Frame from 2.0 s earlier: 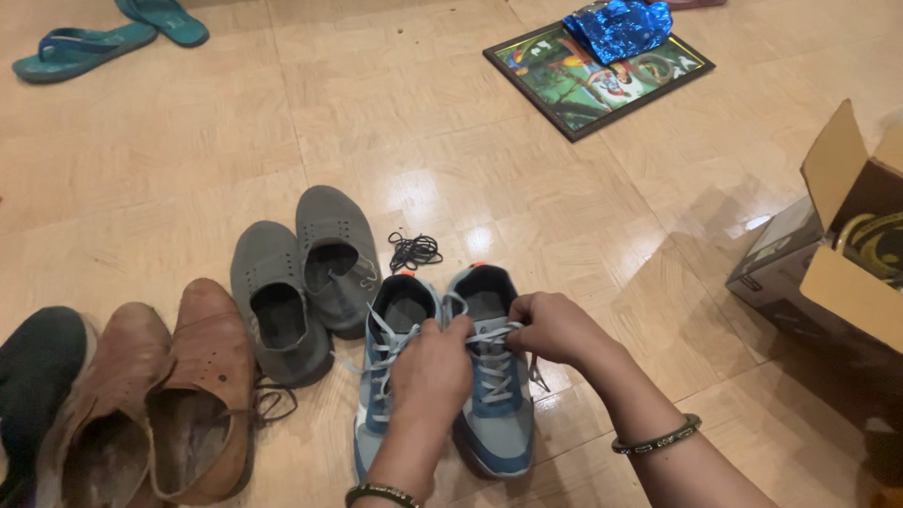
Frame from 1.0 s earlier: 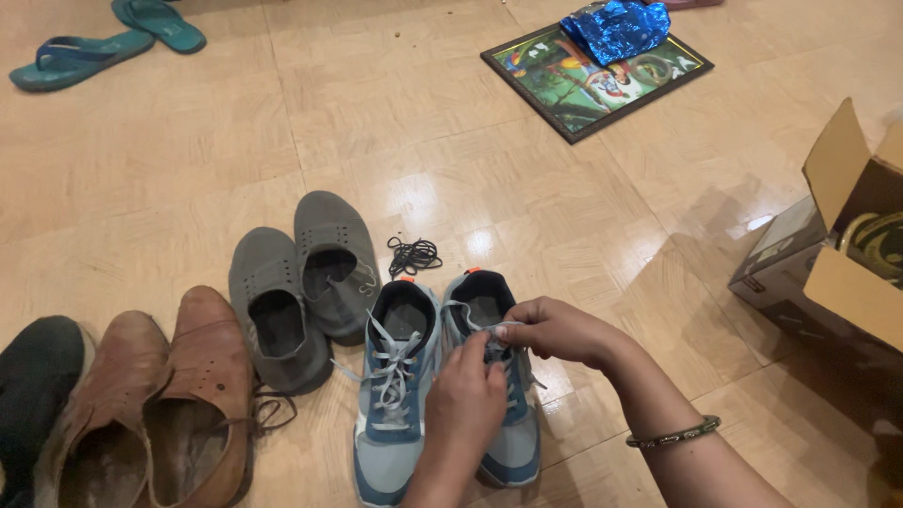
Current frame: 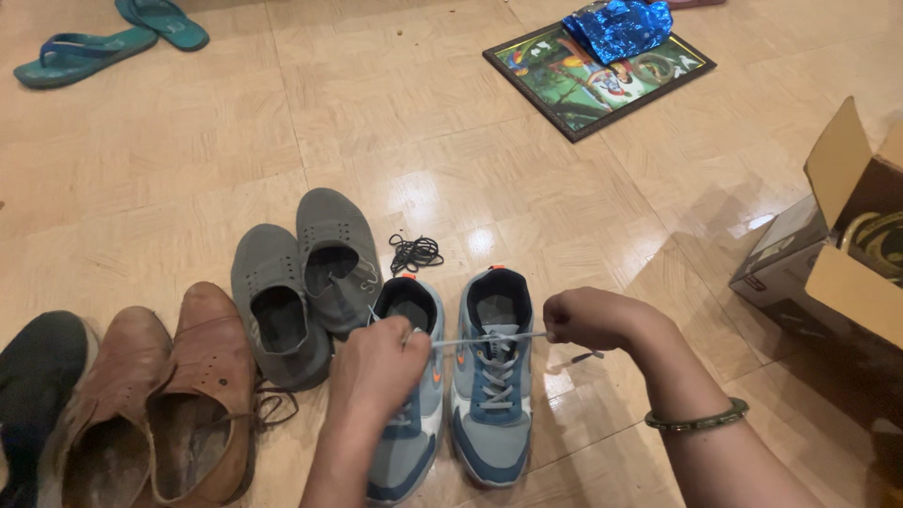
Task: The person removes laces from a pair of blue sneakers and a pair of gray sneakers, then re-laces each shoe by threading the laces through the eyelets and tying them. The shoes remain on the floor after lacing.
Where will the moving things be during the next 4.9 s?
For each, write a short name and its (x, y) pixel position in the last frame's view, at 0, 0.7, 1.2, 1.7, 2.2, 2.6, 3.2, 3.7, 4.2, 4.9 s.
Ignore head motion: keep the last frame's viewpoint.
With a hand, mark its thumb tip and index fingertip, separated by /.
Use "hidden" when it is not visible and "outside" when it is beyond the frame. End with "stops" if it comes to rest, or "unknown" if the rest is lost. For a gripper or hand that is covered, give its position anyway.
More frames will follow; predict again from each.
blue sneaker: (405, 395) (405, 395) (405, 395) (405, 395) (405, 395) (405, 395) (405, 395) (405, 395) (401, 390) (531, 354)
light gray shoelace: (490, 339) (494, 339) (490, 334) (500, 324) (508, 329) (504, 333) (501, 332) (494, 333) (614, 317) (614, 317)
left hand: (417, 339)/(407, 351) (453, 354)/(450, 355) (464, 307)/(475, 310) (491, 319)/(484, 312) (491, 331)/(498, 308) (493, 334)/(490, 334) (495, 334)/(485, 342) (458, 348)/(458, 349) (408, 388)/(388, 319) (537, 344)/(492, 297)
right hand: (556, 334)/(560, 339) (543, 336)/(547, 334) (533, 292)/(515, 303) (501, 329)/(494, 324) (503, 319)/(498, 307) (504, 325)/(506, 327) (512, 320)/(515, 331) (530, 316)/(536, 312) (515, 343)/(516, 270) (543, 275)/(540, 272)

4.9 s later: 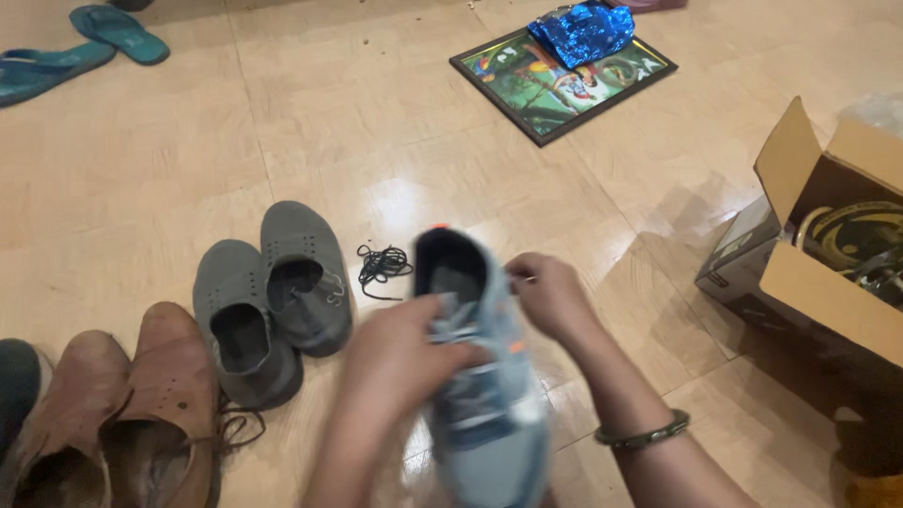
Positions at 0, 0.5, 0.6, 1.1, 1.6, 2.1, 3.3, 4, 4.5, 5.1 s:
blue sneaker: (477, 370) (581, 341) (594, 340) (573, 338) (670, 356) stops
blue sneaker: (448, 388) (448, 388) (448, 388) (459, 356) (577, 345) (586, 362) stops
gray knit shoe: (305, 277) (305, 277) (305, 277) (305, 277) (305, 277) (311, 285) (314, 493) (330, 477) (334, 477) (317, 474)
gray knit shoe: (243, 325) (243, 325) (243, 325) (243, 325) (243, 325) (243, 325) (362, 338) (402, 438) (414, 455) (395, 447)
black shoelace: (382, 267) (382, 267) (382, 267) (382, 267) (382, 267) (382, 267) (382, 267) (382, 267) (382, 267) (494, 343)
left hand: (489, 357)/(447, 308) (622, 339)/(575, 317) (645, 339)/(595, 319) (464, 355)/(394, 311) (509, 339)/(492, 312) (354, 323)/(315, 307) (310, 377)/(330, 364) (322, 457)/(320, 451) outside/(340, 451) outside/(333, 447)
right hand: (508, 282)/(505, 277) (597, 218)/(585, 245) (618, 208)/(605, 244) (553, 299)/(582, 258) (491, 303)/(519, 263) (393, 369)/(410, 322) (386, 408)/(340, 343) (376, 435)/(404, 401) (402, 413)/(408, 385) (494, 384)/(488, 368)

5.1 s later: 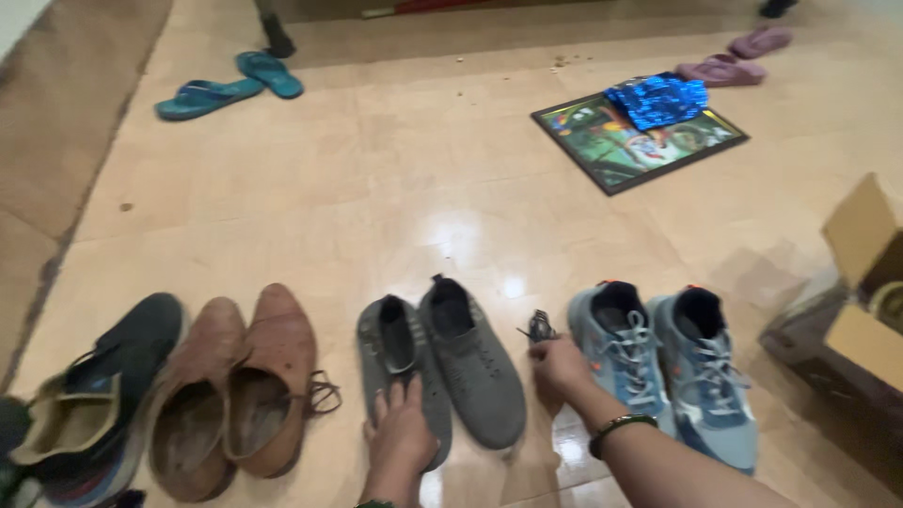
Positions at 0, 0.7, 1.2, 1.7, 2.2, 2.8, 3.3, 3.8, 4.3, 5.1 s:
black shoelace: (540, 330) (460, 376) (423, 368) (382, 410) (401, 415) (366, 436) (359, 438) (332, 449) (379, 458) (364, 459)
left hand: (429, 439)/(412, 373) (440, 399)/(426, 356) (339, 363)/(346, 373) (360, 407)/(346, 389) (375, 436)/(374, 431) (392, 358)/(397, 371) (340, 365)/(332, 369) (426, 438)/(419, 409) (423, 403)/(411, 357) (379, 431)/(393, 423)
right hand: (539, 356)/(535, 345) (457, 386)/(441, 379) (497, 357)/(500, 367) (475, 378)/(469, 382) (497, 356)/(491, 358) (457, 336)/(455, 343) (491, 402)/(493, 405) (463, 372)/(464, 381) (462, 376)/(467, 377) (473, 353)/(464, 355)

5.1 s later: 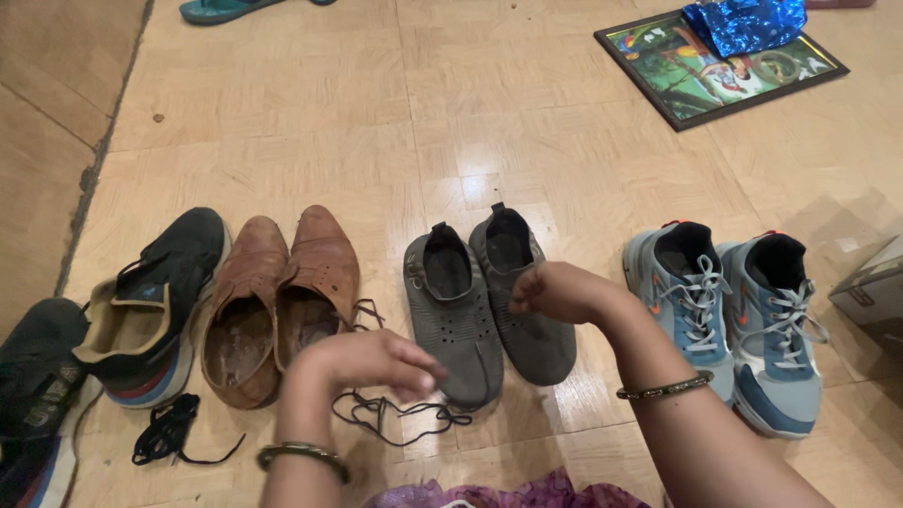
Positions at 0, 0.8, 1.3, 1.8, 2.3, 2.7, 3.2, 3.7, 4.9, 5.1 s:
black shoelace: (402, 409) (423, 408) (401, 401) (391, 401) (382, 404) (381, 407) stops
left hand: (426, 384)/(437, 376) (467, 320)/(476, 312) (473, 328)/(474, 325) (476, 341)/(465, 340) (481, 346)/(465, 335) (467, 346)/(464, 334) (473, 343)/(472, 337) (473, 340)/(471, 335) (471, 346)/(464, 331) (460, 343)/(453, 325)
right hand: (525, 308)/(514, 309) (524, 323)/(503, 327) (497, 331)/(495, 338) (502, 332)/(500, 325) (493, 334)/(495, 335) (492, 334)/(490, 330) (494, 336)/(492, 335) (494, 337)/(493, 334) (487, 342)/(487, 337) (484, 344)/(483, 339)

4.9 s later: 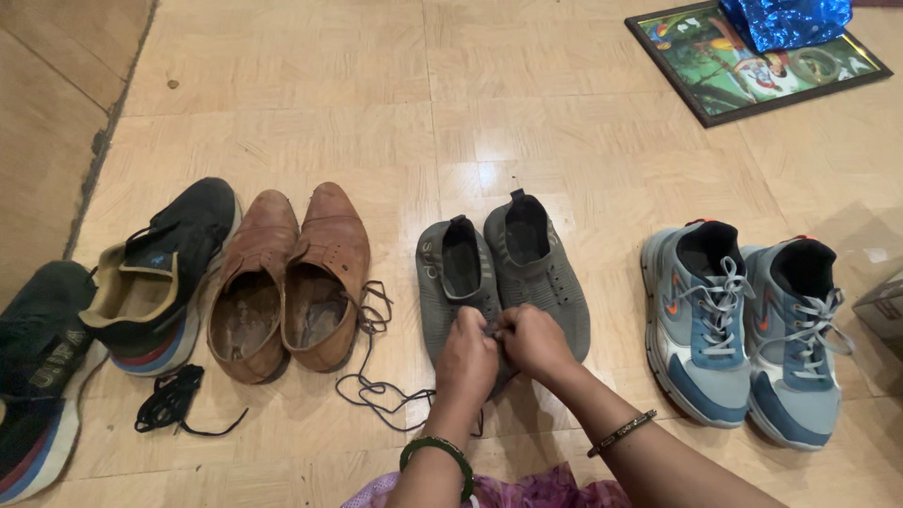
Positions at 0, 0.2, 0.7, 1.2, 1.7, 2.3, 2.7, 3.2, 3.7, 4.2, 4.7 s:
gray knit shoe: (460, 310) (457, 309) (456, 308) (458, 308) (437, 309) stops
black shoelace: (389, 395) (389, 396) (387, 396) (388, 395) (414, 396) (426, 391) (486, 398) (477, 396) stops
left hand: (484, 335)/(477, 319) (472, 331)/(466, 313) (478, 334)/(469, 314) (476, 328)/(473, 314) (325, 278)/(316, 271) (333, 274)/(337, 266) (381, 289)/(385, 270) (429, 304)/(432, 297) (422, 342)/(417, 321) (435, 340)/(408, 329) (431, 349)/(397, 327)
right hand: (500, 332)/(499, 327) (496, 334)/(496, 329) (499, 331)/(499, 326) (495, 329)/(498, 323) (499, 333)/(504, 329) (521, 337)/(519, 349) (529, 339)/(544, 332) (434, 316)/(425, 313) (456, 241)/(446, 248) (450, 345)/(455, 344) (449, 339)/(455, 338)

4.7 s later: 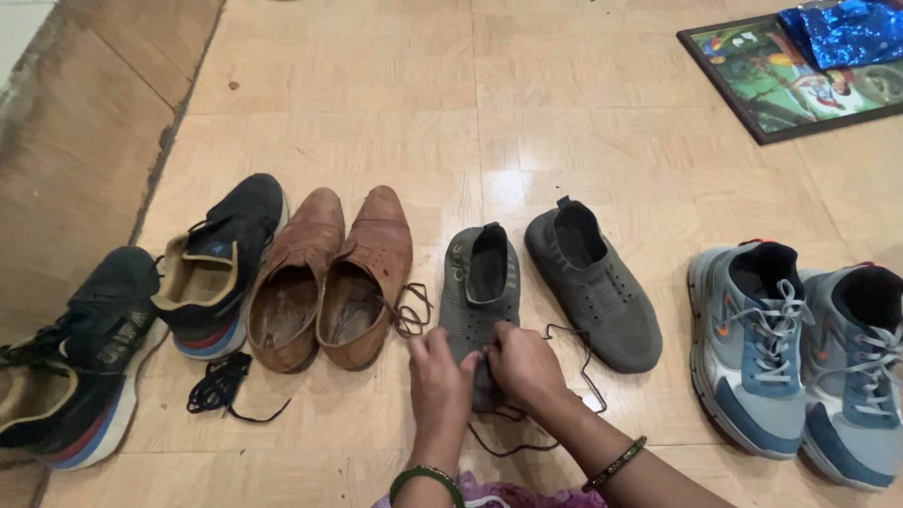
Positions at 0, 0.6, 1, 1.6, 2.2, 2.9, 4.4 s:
left hand: (475, 353)/(443, 330) (473, 349)/(454, 338) (457, 348)/(439, 328) (461, 348)/(455, 326) (471, 345)/(465, 337) (481, 355)/(470, 338) (472, 334)/(465, 336)
right hand: (494, 345)/(498, 344) (491, 345)/(496, 345) (491, 343)/(498, 344) (492, 338)/(496, 338) (499, 337)/(502, 339) (500, 341)/(505, 343) (517, 329)/(520, 325)

